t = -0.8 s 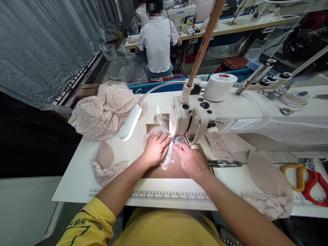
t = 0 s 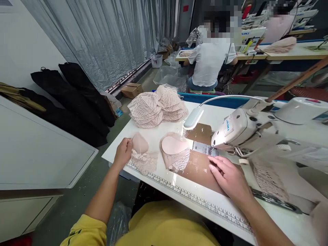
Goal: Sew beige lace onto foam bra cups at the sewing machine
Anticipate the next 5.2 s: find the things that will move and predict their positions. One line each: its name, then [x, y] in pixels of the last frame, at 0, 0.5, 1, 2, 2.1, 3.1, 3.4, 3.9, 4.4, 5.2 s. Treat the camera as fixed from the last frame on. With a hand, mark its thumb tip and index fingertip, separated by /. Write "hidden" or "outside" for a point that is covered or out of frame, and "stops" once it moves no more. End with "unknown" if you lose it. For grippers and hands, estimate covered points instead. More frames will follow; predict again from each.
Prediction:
beige lace-covered foam bra cup: [175, 150] [175, 150] [163, 147] [158, 145] stops
beige lace-covered foam bra cup: [142, 152] [188, 183] [191, 187] [198, 195] [199, 195] [204, 198] [204, 198] [207, 200] [203, 190] [192, 156]
left hand: [132, 141]/[131, 145] [183, 163]/[180, 167] [171, 161]/[171, 152] [196, 196]/[197, 167] [192, 194]/[196, 181] [206, 196]/[193, 189] [209, 188]/[199, 189] [213, 185]/[205, 189] [201, 165]/[195, 169] [214, 171]/[208, 175]
right hand: [212, 166]/[207, 159] [212, 180]/[186, 168] unknown

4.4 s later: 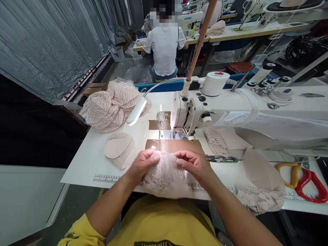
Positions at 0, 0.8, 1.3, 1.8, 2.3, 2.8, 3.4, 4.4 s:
beige lace-covered foam bra cup: [167, 176] [160, 145] [160, 141] [160, 137] [160, 138] [164, 169] [164, 166] [166, 164]
left hand: [157, 155]/[156, 159] [176, 154]/[173, 158] [172, 143]/[175, 142] [170, 141]/[174, 139] [165, 140]/[171, 135] [161, 147]/[166, 140] [159, 145]/[149, 141] [168, 149]/[174, 141]
right hand: [178, 160]/[174, 158] [183, 152]/[175, 152] [181, 147]/[174, 142] [181, 146]/[174, 141] [183, 148]/[175, 142] [180, 155]/[172, 153] [182, 154]/[174, 154] [184, 150]/[177, 147]

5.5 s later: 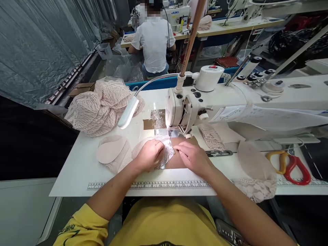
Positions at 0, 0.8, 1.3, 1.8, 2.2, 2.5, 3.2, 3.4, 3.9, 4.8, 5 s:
beige lace-covered foam bra cup: [154, 152] [152, 151] [152, 150] [152, 151] [153, 147] [151, 138] [150, 132] [149, 132] [155, 145] [156, 149] [157, 149]
left hand: [164, 149]/[163, 153] [169, 158]/[172, 156] [169, 158]/[172, 155] [166, 151]/[169, 147] [163, 146]/[171, 140] [163, 141]/[170, 136] [163, 139]/[169, 135] [163, 138]/[168, 134] [159, 139]/[156, 141] [167, 145]/[169, 139] [167, 145]/[170, 138]
right hand: [181, 151]/[173, 150] [184, 163]/[172, 158] [184, 158]/[174, 155] [184, 158]/[174, 156] [183, 153]/[175, 154] [181, 148]/[171, 145] [180, 145]/[168, 138] [179, 145]/[169, 138] [180, 143]/[171, 139] stops

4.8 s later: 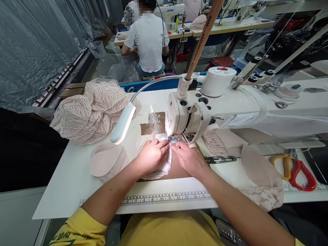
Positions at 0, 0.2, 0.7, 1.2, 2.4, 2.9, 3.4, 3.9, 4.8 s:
beige lace-covered foam bra cup: [156, 157] [156, 157] [156, 155] [156, 150] [153, 142] stops
left hand: [168, 152]/[169, 145] [167, 152]/[170, 144] [167, 152]/[170, 146] [166, 151]/[170, 145] [167, 155]/[170, 149] [168, 152]/[171, 146] [167, 158]/[169, 149] [158, 157]/[165, 153] [166, 154]/[166, 152]
right hand: [179, 150]/[170, 148] [179, 150]/[171, 147] [178, 153]/[171, 150] [178, 150]/[170, 147] [178, 150]/[170, 144] [177, 149]/[170, 144] [177, 149]/[171, 144] [172, 150]/[171, 152] [175, 156]/[169, 154]

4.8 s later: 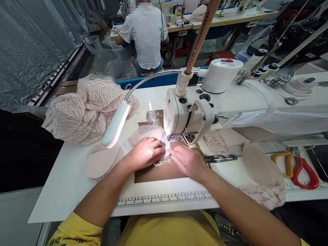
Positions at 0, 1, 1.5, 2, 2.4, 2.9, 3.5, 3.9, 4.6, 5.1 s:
beige lace-covered foam bra cup: [104, 162] [104, 162] [104, 162] [104, 162] [104, 162] [104, 162] [143, 193] [163, 170] stops
beige lace-covered foam bra cup: [152, 140] [150, 137] [149, 136] [147, 133] [147, 128] [138, 127] [134, 129] stops
left hand: [165, 154]/[165, 151] [163, 149]/[167, 143] [164, 151]/[168, 147] [162, 144]/[166, 138] [156, 139]/[160, 133] [145, 138]/[145, 128] [137, 183]/[137, 170] [154, 153]/[160, 139] [156, 144]/[161, 139] [167, 157]/[169, 145]
right hand: [174, 156]/[168, 153] [179, 149]/[169, 143] [177, 150]/[169, 147] [178, 150]/[168, 144] [176, 149]/[168, 145] [176, 150]/[168, 145] [175, 151]/[169, 147] [173, 163]/[174, 167] [173, 155]/[173, 157] [172, 154]/[169, 145]

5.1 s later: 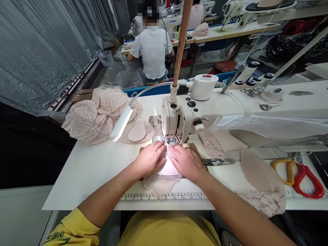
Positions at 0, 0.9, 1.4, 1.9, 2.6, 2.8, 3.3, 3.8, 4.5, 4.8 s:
beige lace-covered foam bra cup: [163, 171] [156, 159] [155, 158] [154, 157] [155, 154] [155, 150] [154, 145] [154, 140] [155, 142] [154, 145]
left hand: [165, 158]/[168, 147] [164, 155]/[168, 151] [163, 153]/[166, 149] [163, 154]/[169, 151] [163, 152]/[170, 147] [162, 151]/[169, 146] [162, 150]/[167, 142] [162, 158]/[160, 153] [157, 151]/[153, 155] [158, 148]/[152, 153]
right hand: [171, 156]/[168, 148] [178, 150]/[170, 147] [176, 152]/[169, 151] [175, 152]/[168, 148] [175, 151]/[168, 146] [175, 150]/[168, 147] [175, 150]/[168, 145] [176, 152]/[168, 147] [172, 155]/[163, 150] [172, 156]/[166, 156]

